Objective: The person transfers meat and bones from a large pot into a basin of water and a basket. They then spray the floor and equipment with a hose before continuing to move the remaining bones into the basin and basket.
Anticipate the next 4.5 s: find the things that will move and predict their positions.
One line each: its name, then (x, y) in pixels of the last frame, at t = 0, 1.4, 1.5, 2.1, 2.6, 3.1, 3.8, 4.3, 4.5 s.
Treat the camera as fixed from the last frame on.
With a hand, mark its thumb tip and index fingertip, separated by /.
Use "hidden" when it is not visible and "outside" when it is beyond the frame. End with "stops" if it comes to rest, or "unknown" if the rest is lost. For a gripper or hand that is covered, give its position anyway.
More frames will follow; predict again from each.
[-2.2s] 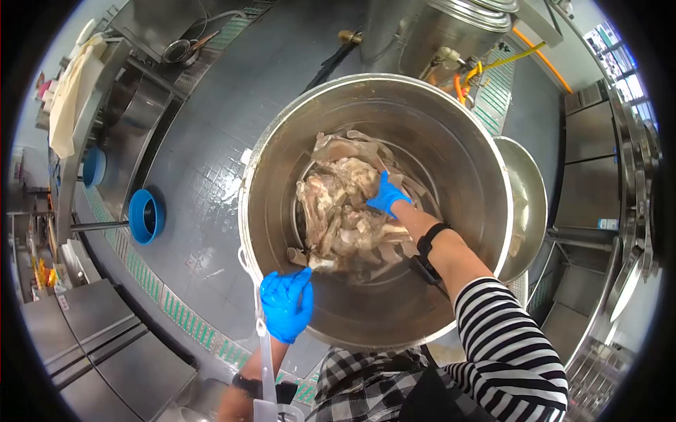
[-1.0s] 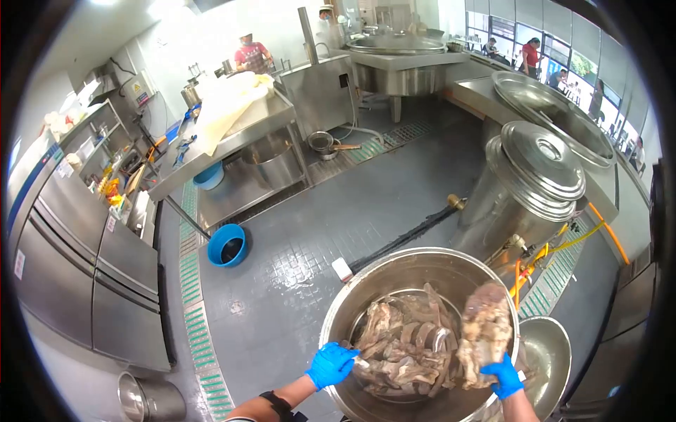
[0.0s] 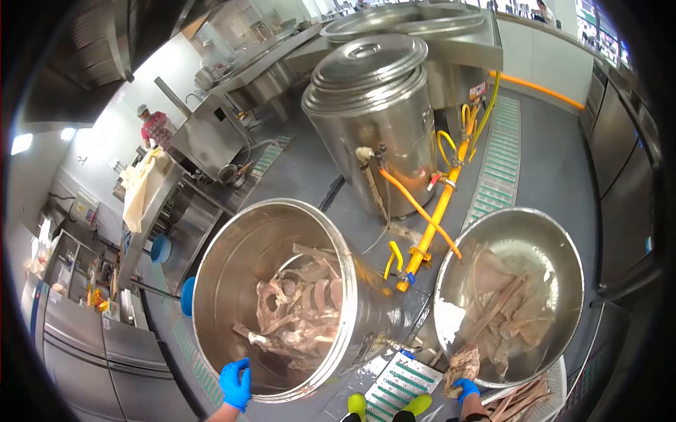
thick leg bone with knuckle: (304, 340) (304, 340) (304, 340) (308, 335) (294, 309) (241, 272) (452, 378) (463, 376) (471, 366)
left hand: (249, 372)/(246, 363) (253, 371)/(248, 361) (257, 370)/(251, 358) (324, 333)/(327, 326) (290, 317)/(284, 298) (200, 237)/(215, 223) (478, 348)/(470, 344) (319, 370)/(312, 351) (315, 377)/(305, 359)
right hand: (453, 383)/(453, 379) (362, 343)/(379, 307) (335, 332)/(357, 293) (340, 320)/(358, 284) (343, 320)/(360, 285) (297, 338)/(289, 269) (439, 416)/(444, 390) (463, 377)/(457, 377) (473, 363)/(467, 362)

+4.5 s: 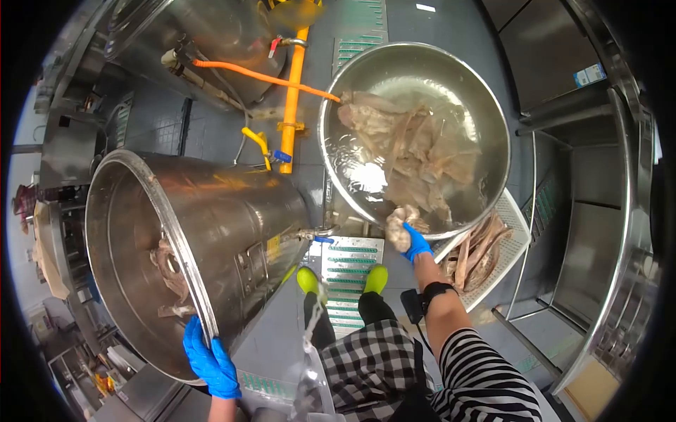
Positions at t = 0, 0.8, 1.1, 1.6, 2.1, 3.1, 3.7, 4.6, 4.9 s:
spine section with ribs: (200, 247) (200, 247) (207, 250) (207, 253) (180, 267) (82, 352) hidden hidden hidden
left hand: (213, 339)/(194, 323) (199, 307)/(186, 292) (210, 258)/(206, 247) (206, 264)/(208, 262) (173, 276)/(175, 274) (68, 351)/(61, 339) (169, 370)/(165, 363) (178, 374)/(181, 374) (173, 376)/(178, 375)
right hand: (403, 223)/(396, 223) (187, 289)/(191, 241) (199, 270)/(198, 229) (201, 269)/(202, 228) (196, 270)/(194, 229) (88, 396)/(90, 379) unknown

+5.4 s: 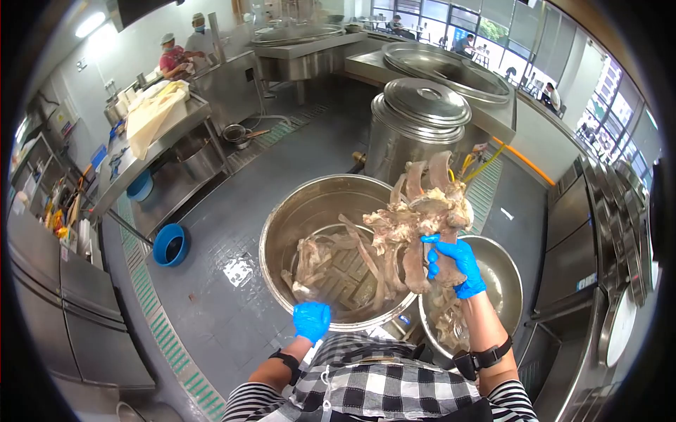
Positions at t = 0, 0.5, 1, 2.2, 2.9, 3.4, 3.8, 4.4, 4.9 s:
spine section with ribs: (420, 219) (488, 282) (475, 374) (479, 288) stops
slender bone with white joint: (301, 289) (301, 289) (301, 289) (301, 289) (301, 289) (303, 294) (304, 298) (324, 293) (311, 288)
left hand: (331, 310)/(325, 314) (340, 308)/(336, 314) (356, 308)/(351, 315) (354, 311)/(349, 317) (355, 310)/(351, 315) (330, 295)/(326, 282) (301, 295)/(299, 285) (327, 289)/(323, 295) (333, 303)/(327, 294)
right hand: (445, 246)/(432, 241) (506, 299)/(500, 298) (476, 374)/(474, 375) (503, 301)/(498, 306) (425, 316)/(424, 307) (414, 293)/(428, 284) stops

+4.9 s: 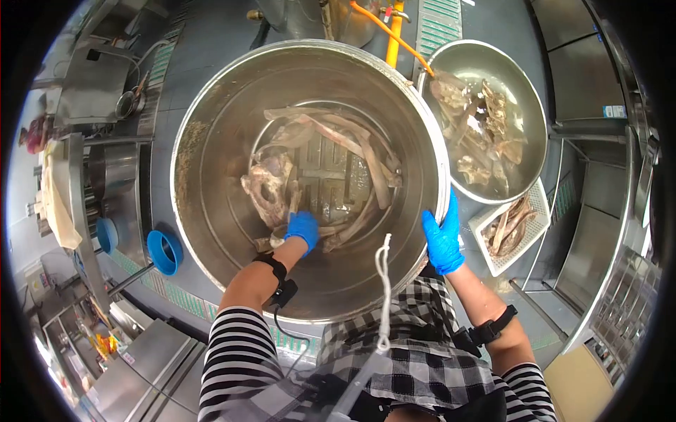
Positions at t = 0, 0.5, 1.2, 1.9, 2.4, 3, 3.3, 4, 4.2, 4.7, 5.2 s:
long flat rib bone: (369, 156) (367, 144) (363, 154) (357, 127) (488, 203) (485, 157) (483, 139) stops
pelvic bone with round hole: (268, 190) (268, 190) (268, 190) (268, 190) (268, 190) (268, 190) (268, 190) (267, 180) (262, 163) (519, 287) (547, 211)
left hand: (320, 234)/(308, 224) (391, 172)/(389, 178) (369, 167)/(370, 169) (402, 277)/(390, 255) (437, 230)/(424, 199) (434, 215)/(409, 185) (306, 206)/(275, 196) (270, 197)/(267, 193) (261, 201)/(256, 192) (472, 298)/(489, 252) (469, 196)/(452, 152)
right hand: (426, 216)/(445, 185) (428, 217)/(448, 186) (425, 217)/(449, 181) (468, 273)/(487, 207) (513, 203)/(505, 202) (493, 182)/(493, 154) (430, 191)/(452, 151) (434, 185)/(449, 150) (432, 185)/(448, 147) (536, 337)/(573, 230) (547, 217)/(551, 199)

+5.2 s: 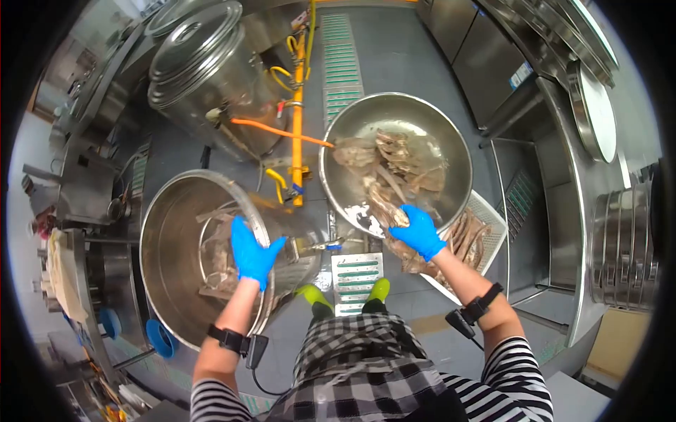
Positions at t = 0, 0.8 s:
pelvic bone with round hole: (395, 224) (425, 178)
left hand: (280, 240)/(248, 216) (275, 248)/(257, 248)
right hand: (392, 229)/(399, 210) (424, 170)/(441, 165)

